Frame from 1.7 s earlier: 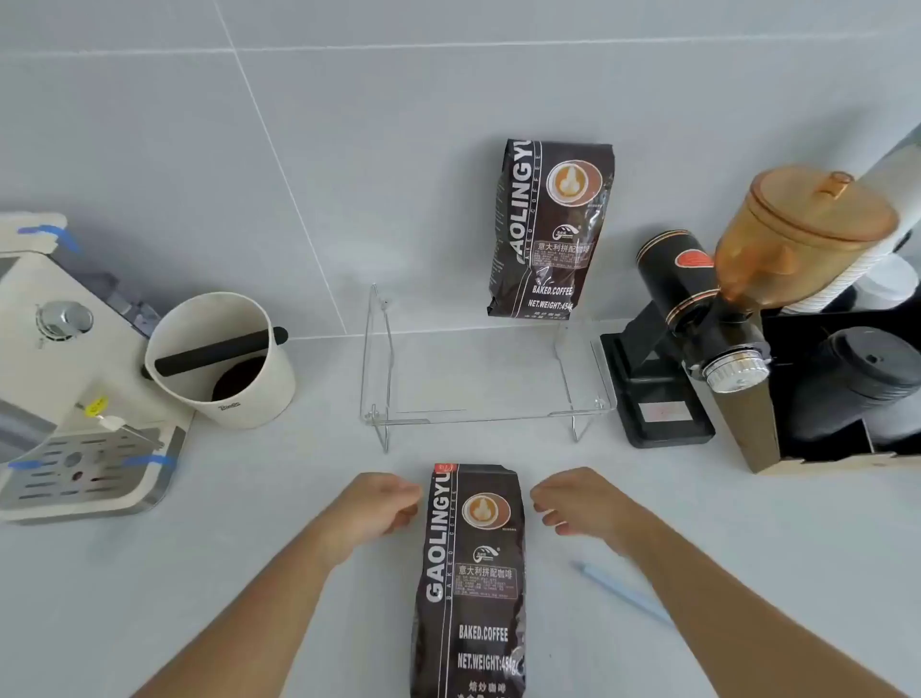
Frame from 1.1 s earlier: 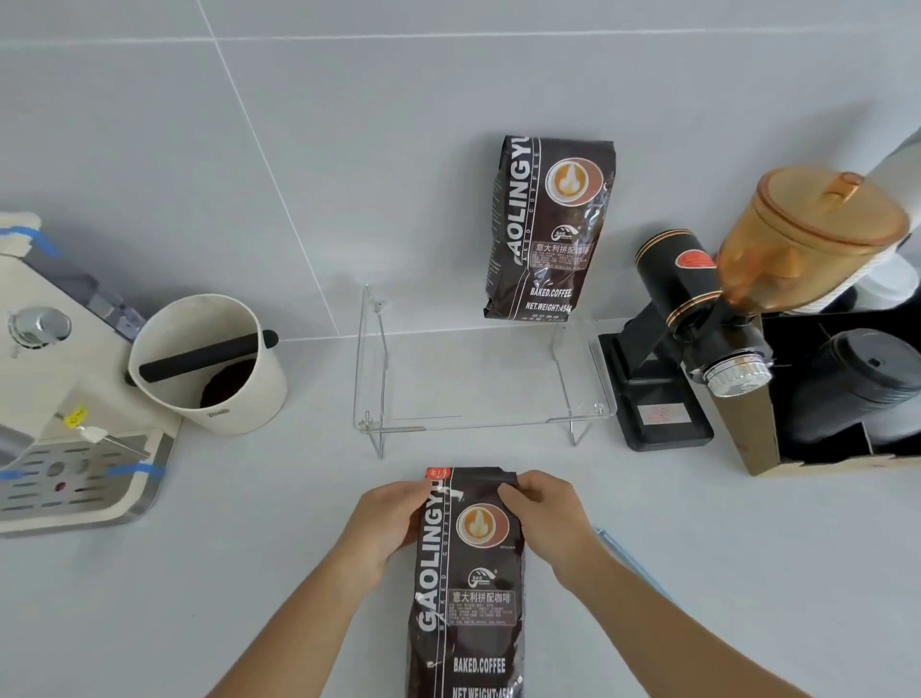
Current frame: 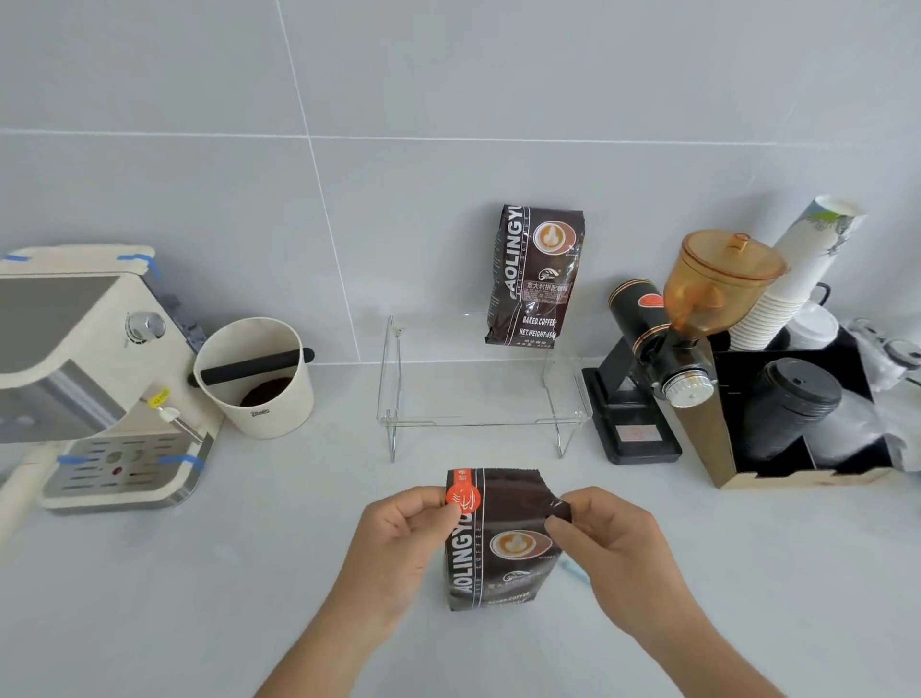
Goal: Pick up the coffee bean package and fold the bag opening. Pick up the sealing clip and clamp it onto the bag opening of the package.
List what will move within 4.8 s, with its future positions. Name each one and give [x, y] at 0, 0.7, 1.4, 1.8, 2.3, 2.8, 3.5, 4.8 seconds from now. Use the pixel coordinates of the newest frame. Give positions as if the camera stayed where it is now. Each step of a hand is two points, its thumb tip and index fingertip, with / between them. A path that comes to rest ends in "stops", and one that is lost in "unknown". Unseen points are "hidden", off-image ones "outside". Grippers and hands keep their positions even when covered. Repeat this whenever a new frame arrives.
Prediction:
light blue sealing clip: [576, 570] [576, 570] [576, 570] [576, 570] [576, 570] [576, 570] [618, 577] [516, 493]
left hand: [462, 510]/[476, 504] [459, 505]/[461, 478] [472, 535]/[476, 502] [472, 526]/[476, 494] [463, 523]/[473, 518] [457, 516]/[468, 515] [457, 518]/[468, 508] [453, 511]/[468, 495]
right hand: [552, 526]/[544, 525] [512, 503]/[506, 510] [508, 493]/[500, 489] [510, 524]/[489, 509] [529, 522]/[526, 528] [645, 544]/[641, 548] [663, 604]/[662, 617] [575, 490]/[571, 494]

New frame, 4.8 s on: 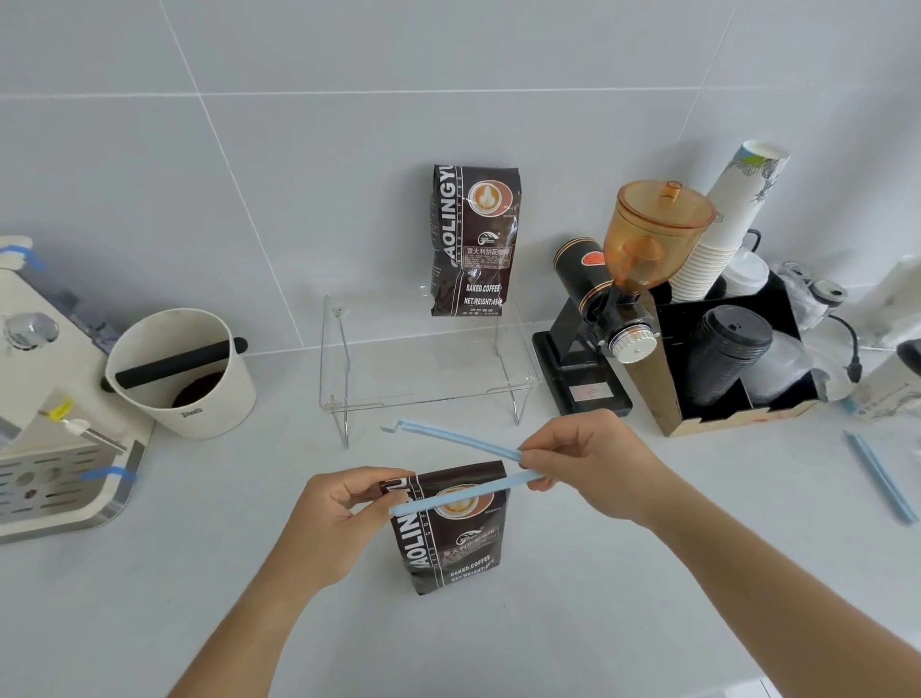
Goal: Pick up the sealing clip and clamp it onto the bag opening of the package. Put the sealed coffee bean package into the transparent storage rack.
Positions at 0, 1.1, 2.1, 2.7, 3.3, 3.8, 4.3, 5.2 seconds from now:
dark brown coffee bean bag: [452, 530] [446, 526] [443, 538] [443, 544] [442, 542] [442, 538] [447, 532] [443, 505]
light blue sealing clip: [463, 468] [446, 477] [431, 495] [430, 501] [430, 501] [431, 496] [435, 488] [433, 452]
left hand: [402, 493]/[416, 476] [398, 485]/[399, 471] [382, 516]/[388, 500] [381, 517]/[383, 503] [378, 513]/[342, 528] [375, 503]/[340, 523] [404, 539]/[381, 508] [416, 560]/[408, 507]
right hand: [523, 458]/[519, 462] [490, 484]/[480, 464] [489, 487]/[483, 480] [488, 489]/[487, 483] [491, 488]/[486, 482] [490, 490]/[490, 483] [492, 522]/[474, 474] [480, 547]/[465, 498]

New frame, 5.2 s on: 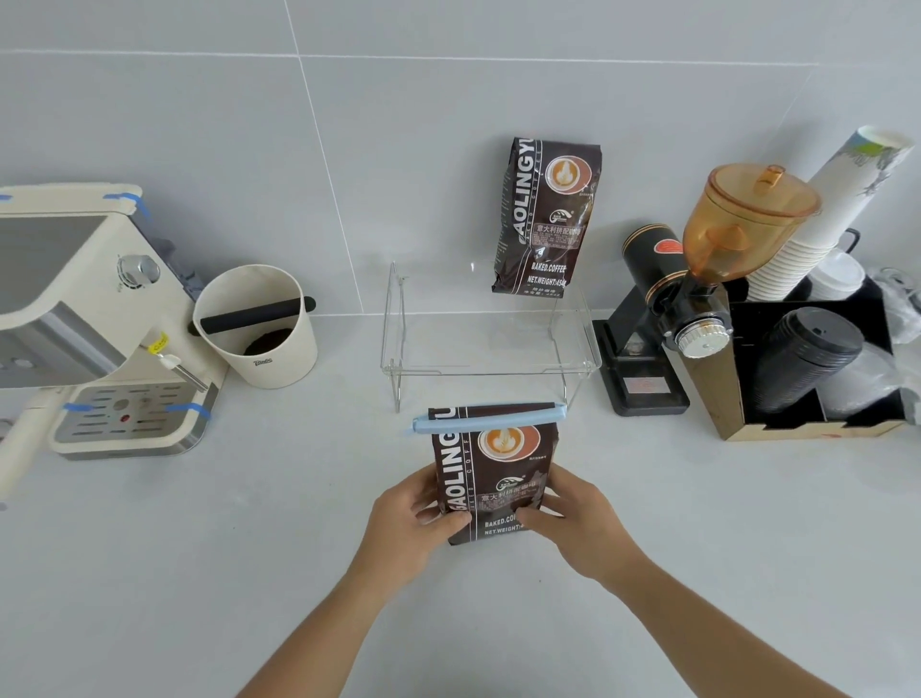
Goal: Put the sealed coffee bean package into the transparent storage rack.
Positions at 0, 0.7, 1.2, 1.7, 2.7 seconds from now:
dark brown coffee bean bag: [492, 474] [450, 259] [438, 192] [440, 218] [441, 221]
light blue sealing clip: [489, 420] [440, 154] [426, 95] [433, 152] [434, 152]
left hand: [462, 521]/[458, 471] [412, 324]/[396, 264] [409, 242]/[396, 196] [413, 248]/[407, 219] [419, 252]/[402, 225]
right hand: [525, 519]/[514, 470] [487, 322]/[480, 274] [471, 247]/[467, 206] [464, 259]/[457, 226] [465, 247]/[459, 222]

